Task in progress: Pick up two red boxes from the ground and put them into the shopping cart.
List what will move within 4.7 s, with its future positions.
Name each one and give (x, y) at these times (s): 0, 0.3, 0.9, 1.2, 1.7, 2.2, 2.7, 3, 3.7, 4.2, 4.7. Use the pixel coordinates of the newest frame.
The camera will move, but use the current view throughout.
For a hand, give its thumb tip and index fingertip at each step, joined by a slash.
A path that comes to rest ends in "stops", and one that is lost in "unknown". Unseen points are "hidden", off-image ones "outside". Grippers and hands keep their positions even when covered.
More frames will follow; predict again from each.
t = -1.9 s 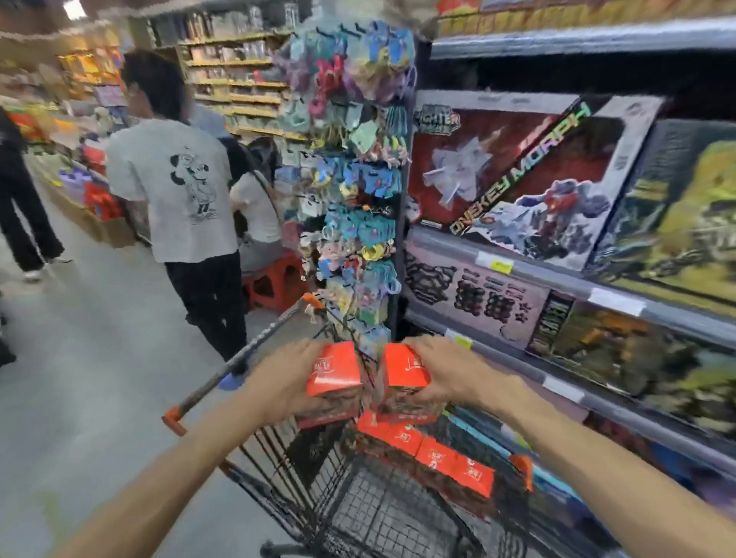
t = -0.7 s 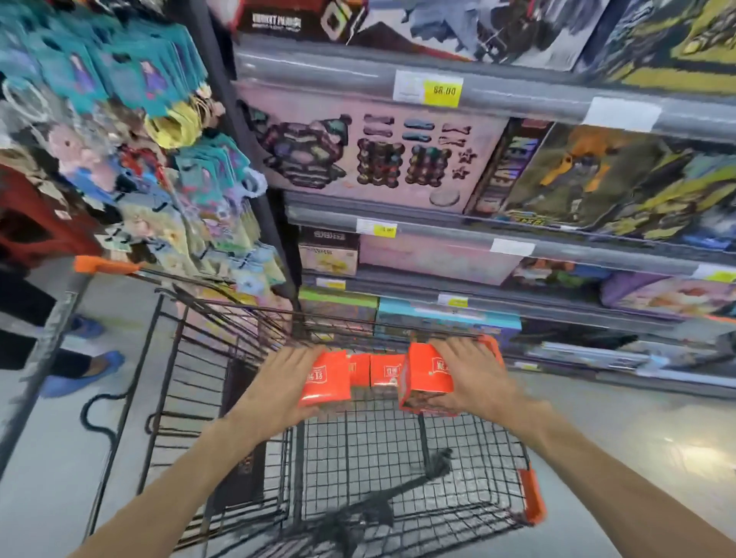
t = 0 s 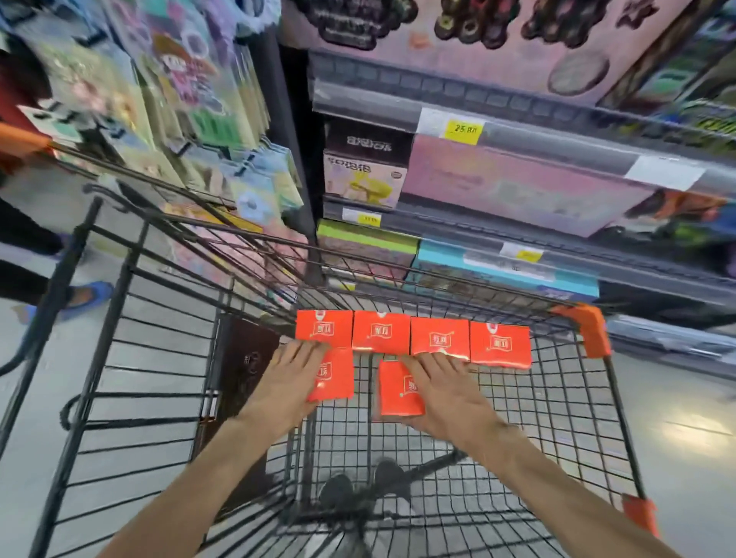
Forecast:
red box: (399, 388) (393, 382) (372, 375) (363, 374) (365, 377) (377, 379) (377, 379) (377, 379) hidden hidden hidden
left hand: (318, 409)/(325, 347) (306, 408)/(318, 349) (314, 402)/(322, 351) (311, 404)/(319, 352) (308, 398)/(322, 351) (340, 399)/(340, 346) (476, 392)/(494, 284) outside unknown
right hand: (391, 418)/(405, 355) (392, 411)/(397, 351) (378, 406)/(385, 352) (373, 402)/(377, 351) (394, 401)/(370, 356) (374, 405)/(377, 349) (556, 398)/(564, 288) outside unknown

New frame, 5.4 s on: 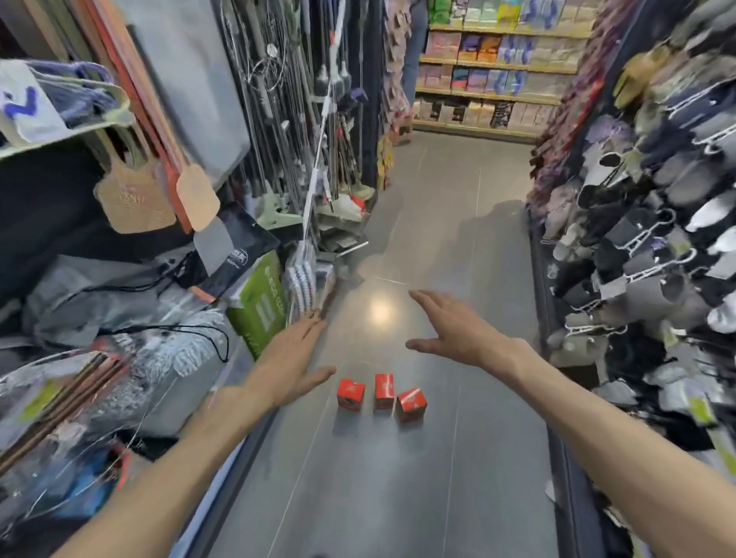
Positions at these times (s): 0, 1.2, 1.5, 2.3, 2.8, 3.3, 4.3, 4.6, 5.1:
red box: (351, 395) (351, 395) (351, 395) (336, 388) (334, 387) (336, 357) (299, 219) (267, 214) (43, 360)
red box: (384, 391) (384, 391) (384, 391) (383, 390) (375, 387) (381, 362) (382, 214) (354, 205) (173, 272)
left hand: (337, 365)/(325, 320) (345, 396)/(349, 367) (349, 406)/(356, 376) (340, 399)/(337, 379) (337, 396)/(334, 376) (340, 366)/(336, 346) (302, 226)/(296, 184) (278, 220)/(258, 177) (69, 376)/outside
right hand: (408, 341)/(414, 289) (372, 369)/(382, 349) (377, 377)/(387, 358) (369, 384)/(391, 378) (369, 392)/(376, 375) (375, 365)/(379, 343) (376, 209)/(376, 169) (353, 203)/(342, 157) (177, 279)/(123, 227)

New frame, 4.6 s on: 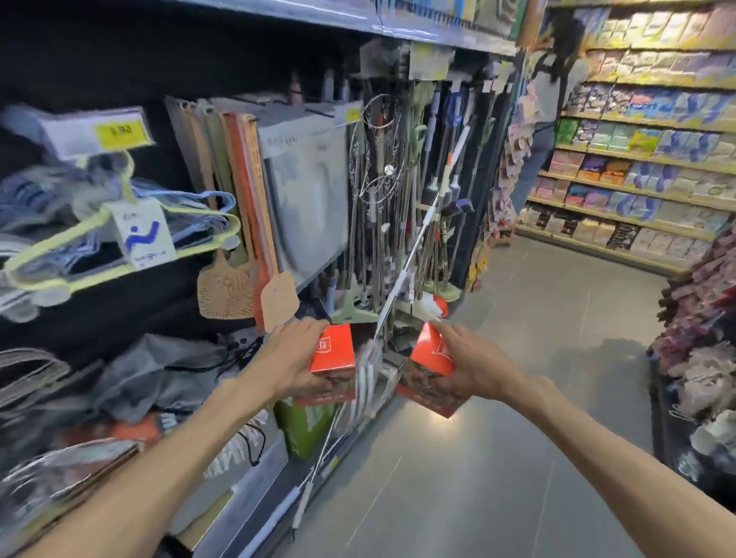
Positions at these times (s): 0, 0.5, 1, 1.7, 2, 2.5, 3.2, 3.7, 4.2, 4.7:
red box: (330, 362) outside hidden hidden hidden hidden hidden hidden hidden hidden
red box: (431, 367) (180, 452) hidden hidden hidden hidden hidden hidden hidden hidden
left hand: (337, 387)/(331, 325) outside unknown
right hand: (430, 381)/(430, 319) (193, 470)/(170, 381) unknown

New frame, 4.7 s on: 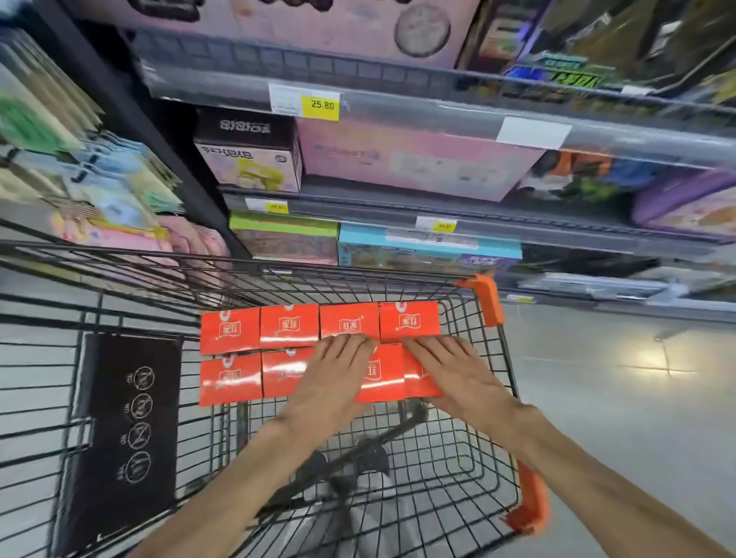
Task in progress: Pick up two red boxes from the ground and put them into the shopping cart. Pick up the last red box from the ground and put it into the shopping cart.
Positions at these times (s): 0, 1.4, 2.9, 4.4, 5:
red box: (382, 373) (363, 369) (373, 393) hidden hidden
red box: (421, 370) (398, 365) (443, 380) hidden hidden
left hand: (376, 406)/(373, 336) (346, 387)/(354, 336) (430, 347)/(427, 269) unknown
right hand: (425, 407)/(408, 337) (429, 394)/(397, 350) (484, 363)/(493, 293) unknown

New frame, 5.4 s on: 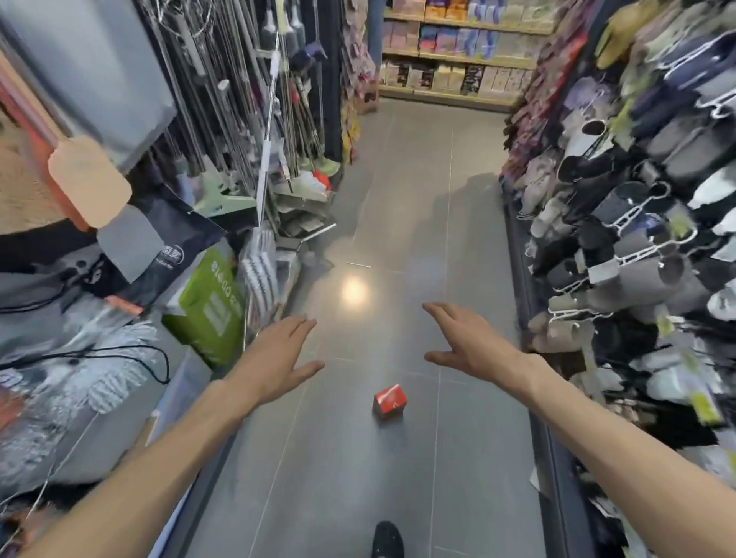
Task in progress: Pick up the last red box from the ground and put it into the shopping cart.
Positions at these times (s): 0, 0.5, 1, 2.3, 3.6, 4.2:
red box: (390, 402) (390, 402) (387, 402) (385, 363) outside hidden
left hand: (324, 360)/(311, 318) (334, 390)/(329, 367) (339, 409)/(336, 386) (317, 382)/(310, 356) unknown
right hand: (425, 351)/(429, 299) (392, 386)/(391, 355) (389, 409)/(384, 379) (379, 374)/(384, 345) outside unknown

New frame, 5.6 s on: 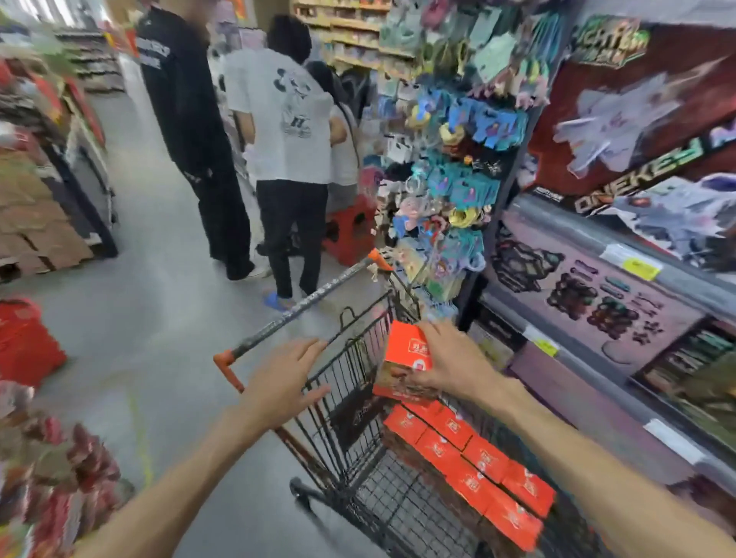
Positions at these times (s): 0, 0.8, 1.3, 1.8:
red box: (405, 360) (398, 425) (384, 436) (381, 440)
left hand: (334, 383)/(327, 337) (375, 407)/(383, 371) (372, 425)/(381, 393) (372, 426)/(379, 396)
right hand: (399, 378)/(417, 326) (384, 441)/(413, 410) (378, 457)/(400, 428) (379, 468)/(395, 437)

